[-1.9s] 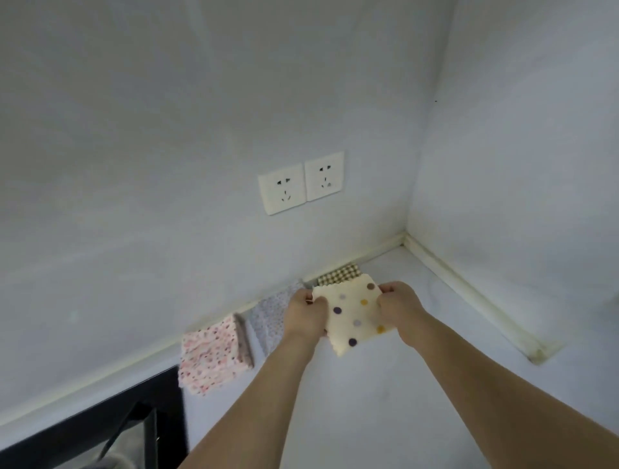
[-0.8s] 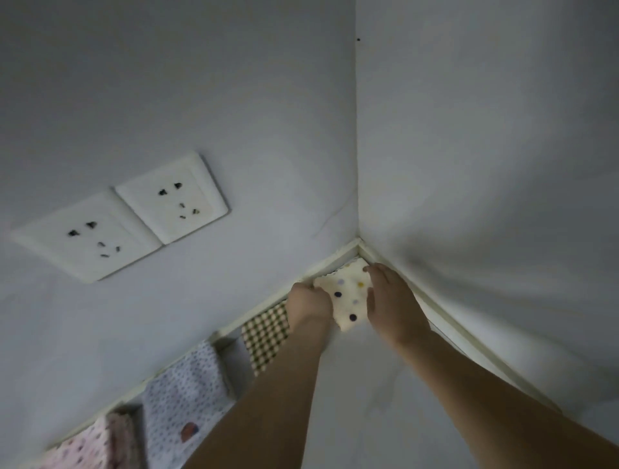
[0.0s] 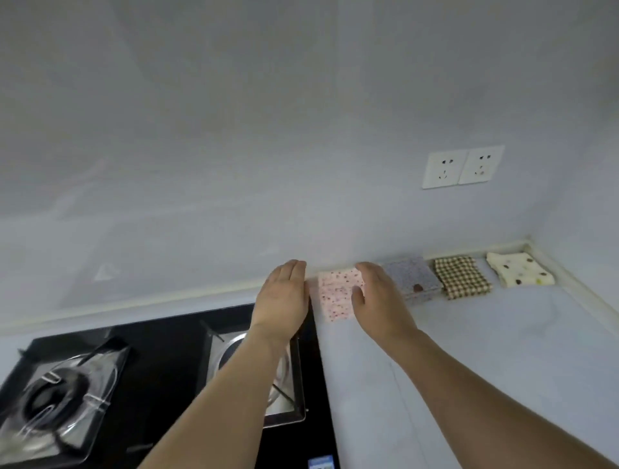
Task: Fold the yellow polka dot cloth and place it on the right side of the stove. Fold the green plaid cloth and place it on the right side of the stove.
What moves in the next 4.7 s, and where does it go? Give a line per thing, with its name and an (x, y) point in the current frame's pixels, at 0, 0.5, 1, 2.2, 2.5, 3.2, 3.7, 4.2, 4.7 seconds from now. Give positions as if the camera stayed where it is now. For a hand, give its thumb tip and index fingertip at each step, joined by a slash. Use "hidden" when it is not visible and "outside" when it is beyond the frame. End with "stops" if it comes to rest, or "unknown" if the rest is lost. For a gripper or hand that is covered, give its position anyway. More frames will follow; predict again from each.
left hand: (304, 279)/(301, 257) (83, 352)/(82, 328) outside outside outside outside outside outside outside
right hand: (357, 287)/(357, 264) (154, 336)/(157, 304) outside outside outside outside outside outside outside

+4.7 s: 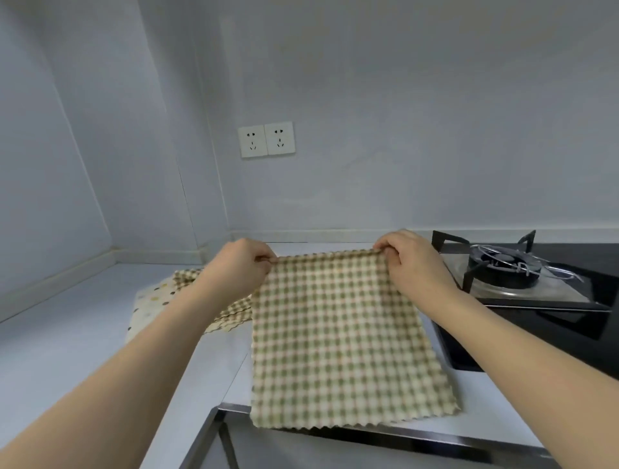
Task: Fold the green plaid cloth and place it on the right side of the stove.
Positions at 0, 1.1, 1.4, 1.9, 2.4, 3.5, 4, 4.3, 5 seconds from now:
green plaid cloth: (340, 338) (336, 343) (332, 333) (324, 328) (343, 339) (333, 347) (332, 352) (336, 335) (348, 339)
left hand: (264, 259)/(276, 265) (267, 362)/(266, 371) (265, 318)/(265, 336) (238, 286)/(250, 306) (274, 327)/(267, 336) (256, 366)/(276, 362) (273, 350)/(276, 350) (320, 294)/(325, 300) (340, 298)/(339, 291)
right hand: (390, 245)/(374, 247) (403, 368)/(387, 356) (393, 357)/(394, 349) (402, 292)/(390, 294) (397, 283)/(382, 272) (295, 386)/(321, 339) (331, 371)/(352, 403) (372, 320)/(375, 332) (387, 331)/(375, 325)

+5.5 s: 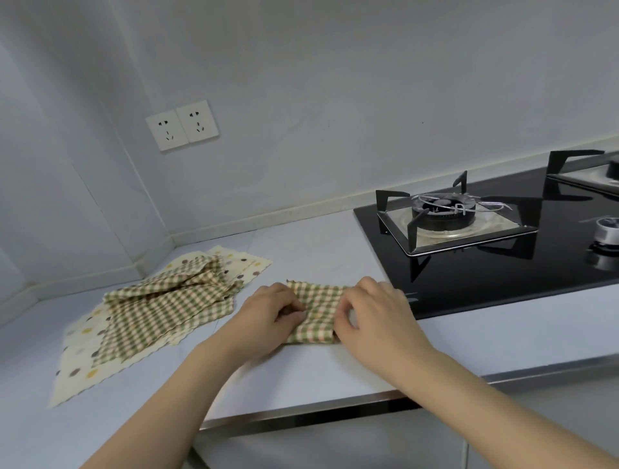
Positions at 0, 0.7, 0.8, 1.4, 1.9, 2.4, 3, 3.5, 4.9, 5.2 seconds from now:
green plaid cloth: (316, 312) (315, 320) (315, 321) (318, 316) (314, 319) (310, 316) (311, 276) (326, 115) outside outside
left hand: (305, 313)/(305, 316) (333, 299)/(325, 298) (333, 299)/(327, 298) (304, 319)/(315, 297) (306, 323)/(313, 290) (303, 298)/(292, 299) (280, 243)/(286, 254) (290, 90)/(299, 107) outside outside
right hand: (335, 304)/(338, 306) (333, 312)/(339, 332) (340, 319)/(344, 331) (328, 325)/(342, 290) (319, 332)/(343, 292) (339, 301)/(334, 274) (330, 253)/(321, 266) (355, 83)/(350, 103) outside outside

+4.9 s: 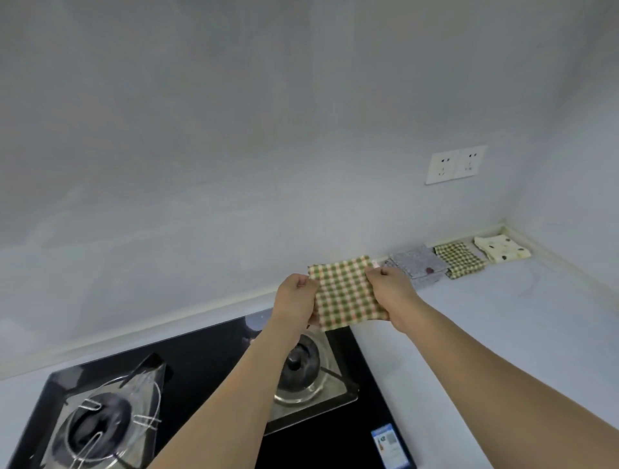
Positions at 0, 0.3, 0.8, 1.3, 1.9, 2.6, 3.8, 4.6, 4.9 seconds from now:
green plaid cloth: (346, 293) (420, 273) (479, 234) (462, 255) (466, 250) (466, 250) hidden hidden hidden
left hand: (314, 281)/(315, 290) (390, 260)/(392, 263) (451, 224)/(456, 226) (440, 240)/(436, 245) (453, 236)/(443, 232) (307, 290)/(294, 273) outside outside outside
right hand: (372, 267)/(363, 275) (449, 265)/(434, 264) (504, 224)/(488, 219) (482, 242)/(476, 248) (481, 241)/(478, 230) (358, 286)/(352, 266) outside outside outside

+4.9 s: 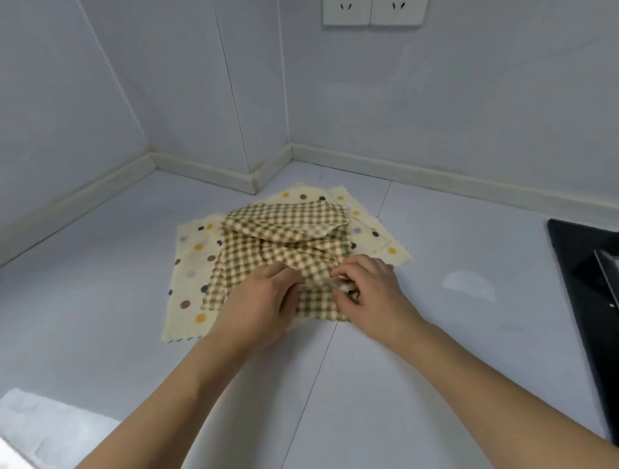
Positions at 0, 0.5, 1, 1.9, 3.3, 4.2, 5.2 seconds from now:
green plaid cloth: (280, 251) (315, 253) (437, 421) (383, 374) (403, 400) (421, 372) (383, 393)
left hand: (297, 287)/(302, 285) (278, 251)/(262, 249) (331, 398)/(346, 395) outside/(333, 460) (299, 432)/(300, 463) (340, 441)/(334, 435) (289, 439)/(323, 439)
right hand: (335, 290)/(331, 273) (410, 257)/(383, 252) unknown

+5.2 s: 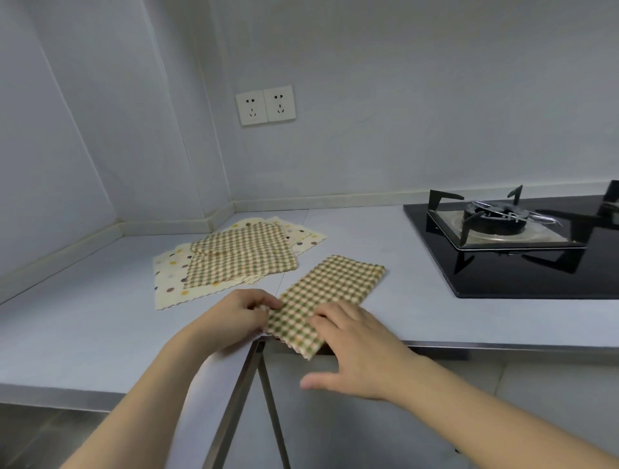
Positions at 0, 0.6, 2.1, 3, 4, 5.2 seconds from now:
green plaid cloth: (324, 300) (321, 290) (328, 277) (334, 275) (482, 144) outside
left hand: (263, 316)/(285, 307) (300, 267)/(304, 273) (313, 244)/(312, 240) (308, 249)/(308, 241) (440, 110)/(434, 114) outside
right hand: (302, 368)/(308, 308) (350, 276)/(368, 298) (355, 261)/(360, 272) (363, 245)/(355, 247) (515, 133)/(507, 147) outside

